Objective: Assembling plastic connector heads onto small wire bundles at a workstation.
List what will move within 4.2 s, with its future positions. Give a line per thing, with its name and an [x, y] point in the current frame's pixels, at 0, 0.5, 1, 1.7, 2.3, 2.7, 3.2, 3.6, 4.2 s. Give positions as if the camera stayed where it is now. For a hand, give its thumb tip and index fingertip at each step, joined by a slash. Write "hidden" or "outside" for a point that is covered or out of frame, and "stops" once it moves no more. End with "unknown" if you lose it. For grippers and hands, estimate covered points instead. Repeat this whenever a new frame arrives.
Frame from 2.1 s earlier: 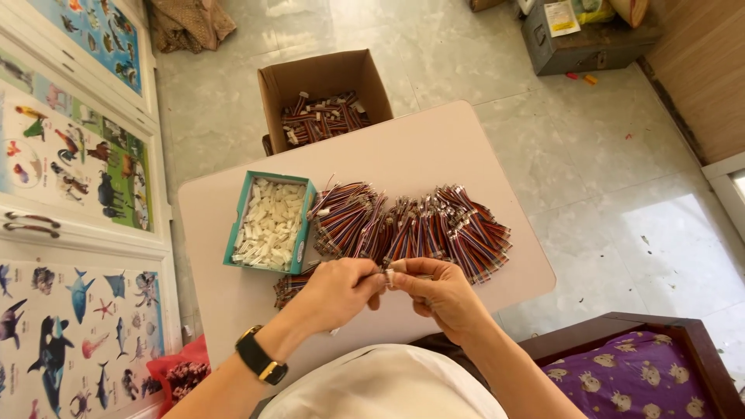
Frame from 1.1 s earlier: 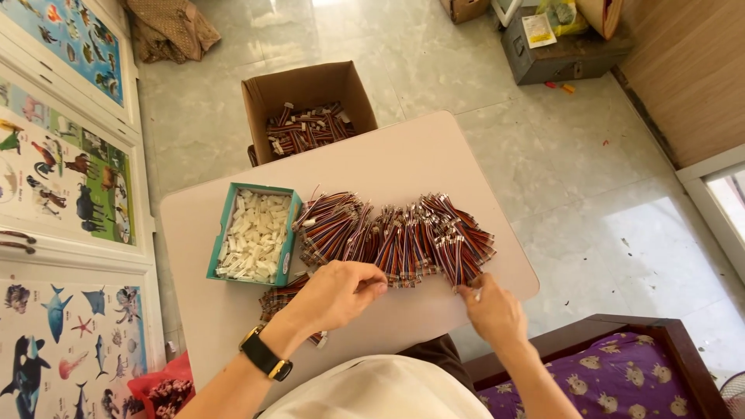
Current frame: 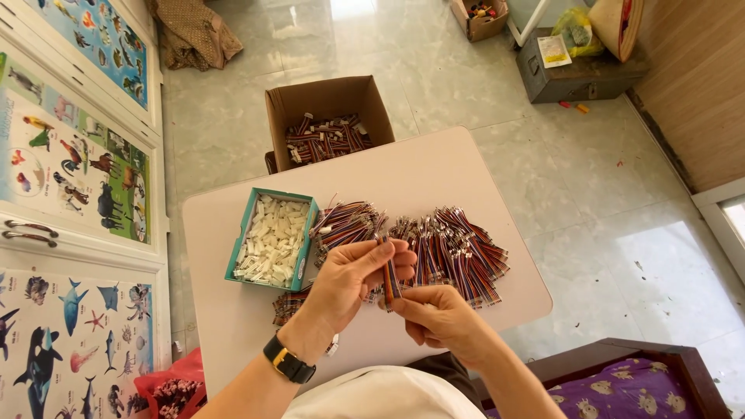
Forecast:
multicolored wire bundle: [389, 275] [383, 301] [375, 303] [365, 302] [355, 310] stops
left hand: [385, 248]/[402, 243] [409, 277]/[412, 283] [395, 287]/[399, 300] [395, 298]/[399, 307] stops
right hand: [397, 303]/[390, 316] [420, 258]/[411, 263] [423, 273]/[407, 268] [409, 300]/[404, 295] [417, 292]/[407, 286] stops

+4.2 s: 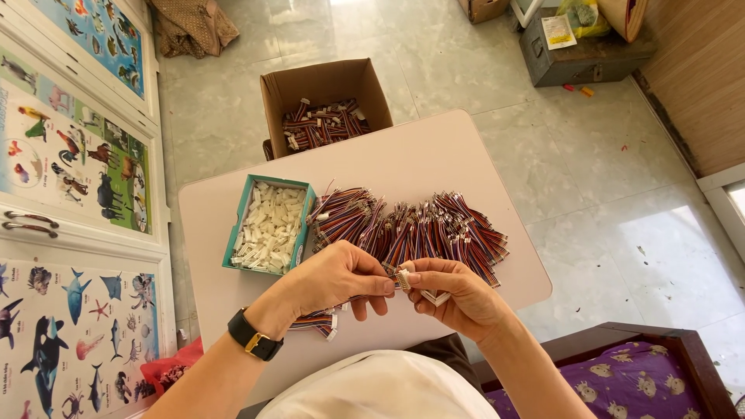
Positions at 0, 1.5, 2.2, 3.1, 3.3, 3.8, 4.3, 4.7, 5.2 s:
multicolored wire bundle: [353, 297] [370, 273] [396, 262] [385, 274] [327, 285] hidden hidden hidden hidden
multicolored wire bundle: hidden hidden hidden hidden [465, 260] [466, 258] [440, 269] [410, 245] [405, 304]
white plastic connector head: [403, 279] [395, 272] [412, 257] [398, 273] [340, 284] hidden hidden hidden hidden
left hand: [392, 291]/[390, 299] [382, 281]/[379, 299] [391, 266]/[385, 264] [385, 278]/[380, 279] [326, 287]/[326, 276] [401, 289]/[400, 289] [381, 236]/[394, 246] [423, 261]/[435, 260] [432, 287]/[435, 293]
right hand: [414, 278]/[406, 271] [400, 279]/[397, 271] [411, 262]/[407, 255] [410, 270]/[405, 269] [469, 282]/[478, 291] [478, 270]/[475, 274] [455, 284]/[454, 294] [428, 274]/[423, 280] [420, 254]/[408, 266]

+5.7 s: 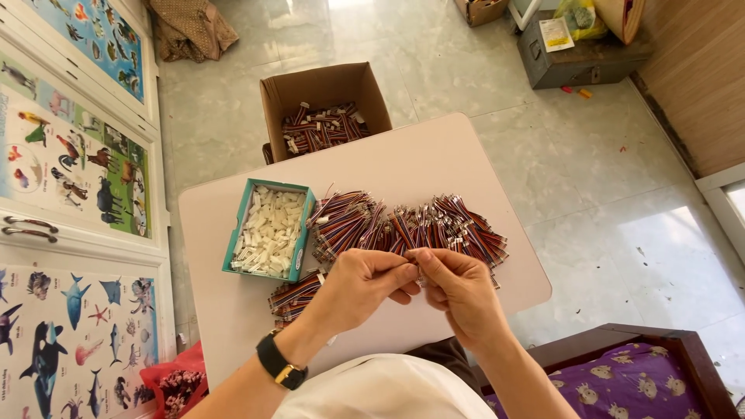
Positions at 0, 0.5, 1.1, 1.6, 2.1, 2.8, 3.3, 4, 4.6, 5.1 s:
multicolored wire bundle: [412, 268] [402, 277] [395, 288] [364, 307] [374, 291] [386, 279] [384, 282] [401, 277] [393, 280] [336, 287]
white plastic connector head: hidden [416, 268] [408, 289] [414, 285] [411, 285] [404, 280] [401, 280] [414, 270] [406, 273] hidden
white plastic connector head: hidden [448, 300] [447, 301] [446, 301] [453, 302] hidden hidden [441, 301] [431, 304] [432, 277]
left hand: [414, 273]/[421, 274] [404, 283]/[414, 288] [411, 308]/[414, 318] [402, 295]/[403, 304] [402, 298]/[402, 300] [398, 286]/[393, 302] [390, 288]/[389, 304] [392, 275]/[386, 278] [391, 280]/[379, 286] [343, 286]/[341, 276]
right hand: [426, 255]/[411, 259] [427, 267]/[415, 263] [421, 290]/[405, 279] [425, 285]/[414, 276] [425, 281]/[417, 275] [409, 288]/[405, 279] [408, 285]/[404, 273] [414, 273]/[412, 267] [406, 278]/[403, 271] [413, 262]/[419, 267]

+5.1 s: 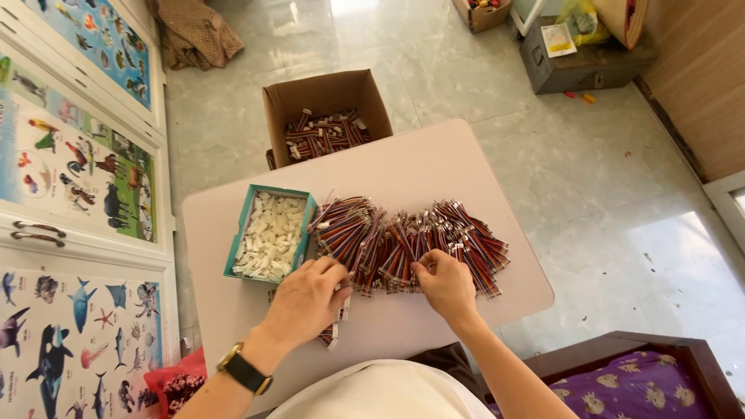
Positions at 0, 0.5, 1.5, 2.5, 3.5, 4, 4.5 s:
multicolored wire bundle: [404, 247] [390, 245] [386, 306] [375, 304] [363, 314] [358, 309] [360, 308]
white plastic connector head: [433, 280] [434, 252] hidden [414, 281] [405, 285] [407, 290] [407, 281]
left hand: [345, 289]/[343, 280] [387, 250]/[395, 242] [407, 282]/[414, 293] [393, 293]/[402, 300] [397, 299]/[402, 308] [391, 298]/[395, 303] [397, 298]/[397, 305]
right hand: [414, 265]/[420, 271] [456, 235]/[433, 256] [406, 260]/[398, 267] [410, 290]/[397, 267] [415, 283]/[402, 275] [417, 287]/[404, 277] [419, 279]/[405, 270]

